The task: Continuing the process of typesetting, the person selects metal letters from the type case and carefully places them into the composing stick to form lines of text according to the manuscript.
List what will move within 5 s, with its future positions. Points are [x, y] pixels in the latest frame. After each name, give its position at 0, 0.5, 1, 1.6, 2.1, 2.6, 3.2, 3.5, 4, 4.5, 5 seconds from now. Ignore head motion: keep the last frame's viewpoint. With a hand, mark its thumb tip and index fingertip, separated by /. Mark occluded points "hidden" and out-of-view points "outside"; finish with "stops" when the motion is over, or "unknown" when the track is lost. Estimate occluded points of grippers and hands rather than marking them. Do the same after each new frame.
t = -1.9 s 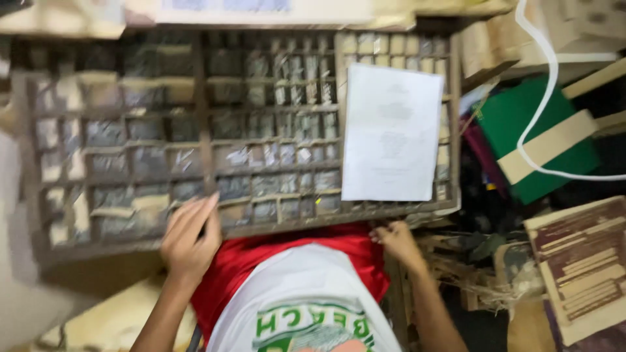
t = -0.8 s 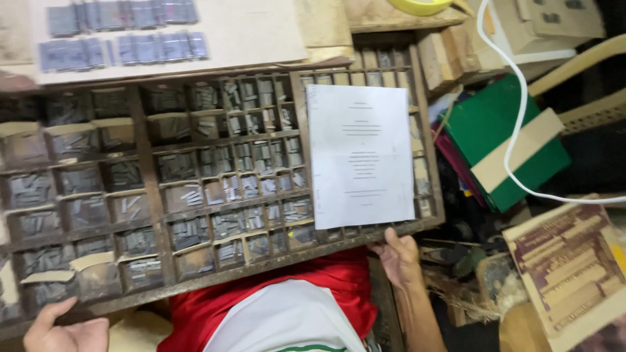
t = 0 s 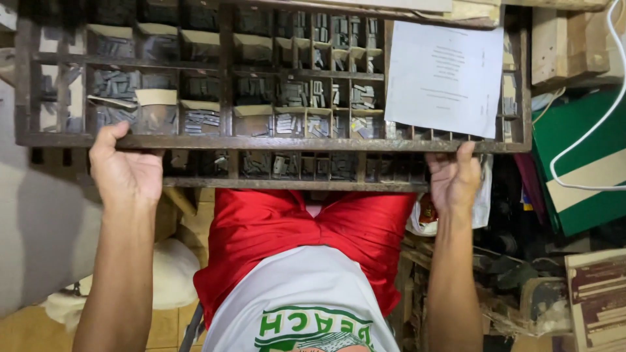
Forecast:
wooden type case with paper sheet: [276, 64] [259, 73] [277, 75] stops
cardboard sheet with rows of set type: [391, 7] [391, 7] [391, 7] [391, 7] [391, 7] [391, 7] [391, 7] [391, 7] [391, 7] [391, 7] outside
left hand: [128, 126]/[124, 111] [122, 126]/[140, 121] [234, 168]/[230, 159] [237, 175]/[237, 168] [241, 177]/[242, 170] [238, 178]/[239, 169] [239, 178]/[240, 169] [238, 176]/[239, 168] [237, 180]/[238, 171] [223, 110]/[222, 87] outside
right hand: [457, 147]/[450, 147] [311, 157]/[320, 151] [320, 162]/[326, 149] [318, 167]/[327, 155] [318, 167]/[329, 159] [318, 167]/[326, 167] [316, 164]/[325, 173] [309, 161]/[324, 171] [337, 157]/[340, 173] [401, 82]/[382, 115] outside

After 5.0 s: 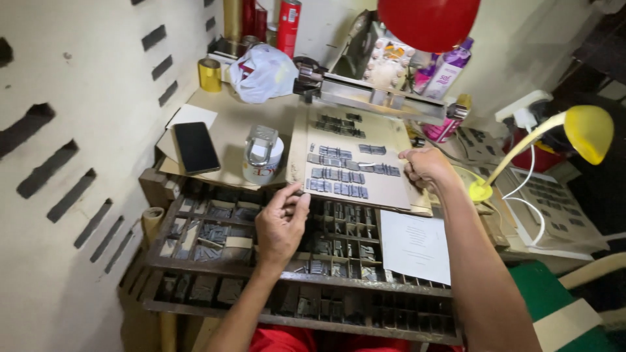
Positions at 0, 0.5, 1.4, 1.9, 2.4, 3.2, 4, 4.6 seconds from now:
wooden type case with paper sheet: [318, 238] [318, 238] [318, 238] [318, 238] [318, 238] [322, 234] [307, 261] [303, 261]
cardboard sheet with rows of set type: [358, 158] [358, 156] [365, 159] [375, 144] [380, 160] stops
left hand: [307, 198]/[301, 185] [309, 195]/[305, 185] [291, 209]/[281, 191] [241, 305]/[230, 291] [231, 322]/[222, 318] [197, 293]/[169, 295] [190, 311]/[186, 315] [185, 328]/[187, 328]
right hand: [407, 152]/[402, 157] [403, 156]/[401, 158] [417, 142]/[414, 145] [420, 138]/[411, 143] [466, 154]/[459, 148] [451, 291]/[434, 296] [449, 332]/[446, 326] outside

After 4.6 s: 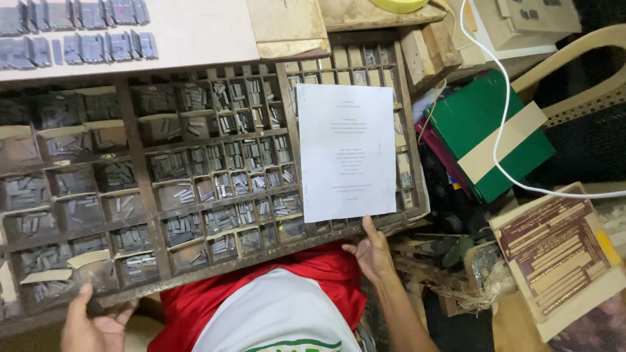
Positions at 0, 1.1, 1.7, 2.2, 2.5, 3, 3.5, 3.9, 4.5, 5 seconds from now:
small cream cardboard divider strip: [46, 277] [46, 277] [46, 277] hidden hidden hidden hidden hidden [36, 297] [50, 322]
small metal type piece: hidden hidden [120, 265] [244, 250] [229, 255] [217, 282] [225, 279] [211, 289] [223, 279] [238, 249]
left hand: [86, 285]/[96, 279] [126, 337]/[133, 327] [67, 329]/[64, 317] [104, 274]/[106, 275] [111, 274]/[113, 272] [115, 273]/[120, 274] [110, 264]/[112, 279] [106, 279]/[109, 273] [116, 301]/[125, 304] [123, 302]/[125, 297]
right hand: [367, 219]/[373, 248] [90, 281]/[104, 280] [125, 269]/[119, 263] [253, 254]/[246, 243] [240, 264]/[232, 251] [227, 289]/[216, 280] [235, 286]/[227, 277] [218, 295]/[210, 289] [229, 284]/[225, 279] [242, 249]/[238, 239]

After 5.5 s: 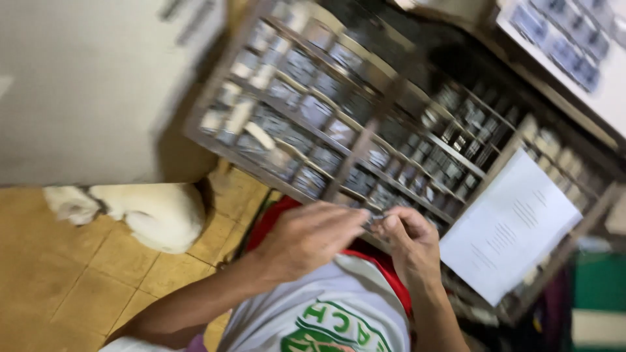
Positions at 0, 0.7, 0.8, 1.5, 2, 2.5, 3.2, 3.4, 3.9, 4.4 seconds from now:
small metal type piece: [378, 217] [317, 207] [307, 205] [215, 189] [238, 200] [251, 191] [265, 182] [266, 178] [287, 175] [328, 215]
small metal type piece: hidden hidden hidden [255, 153] [258, 183] [260, 186] hidden hidden hidden hidden
small metal type piece: hidden hidden hidden hidden hidden hidden [301, 54] [297, 47] [331, 144] [330, 211]
left hand: [358, 228]/[371, 222] [244, 220]/[255, 211] [240, 218]/[252, 212] [220, 192]/[208, 174] [239, 201]/[230, 187] [240, 210]/[246, 194] [263, 196]/[262, 184] [266, 192]/[261, 178] [289, 177]/[291, 160] [314, 230]/[324, 214]
right hand: [387, 219]/[384, 215] [234, 153]/[232, 143] [224, 158]/[230, 153] [262, 155]/[255, 153] [264, 179]/[259, 173] [269, 189]/[267, 189] [306, 54]/[303, 53] [300, 56]/[295, 64] [340, 147]/[342, 131] [333, 215]/[319, 219]

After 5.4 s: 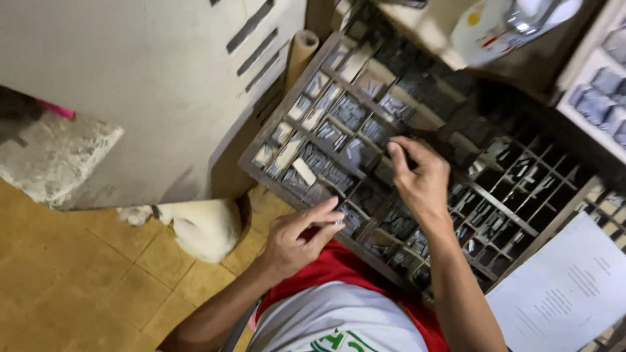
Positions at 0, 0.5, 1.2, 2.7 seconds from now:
small metal type piece: [339, 223] [344, 218] [368, 229] [402, 256]
small metal type piece: hidden hidden [422, 202] [413, 260]
left hand: [342, 224]/[340, 200] [345, 219]/[346, 200] [358, 234]/[369, 229] [380, 264]/[400, 254]
right hand: [392, 144]/[389, 139] [430, 225]/[428, 218] [442, 211]/[439, 223] [416, 272]/[411, 257]

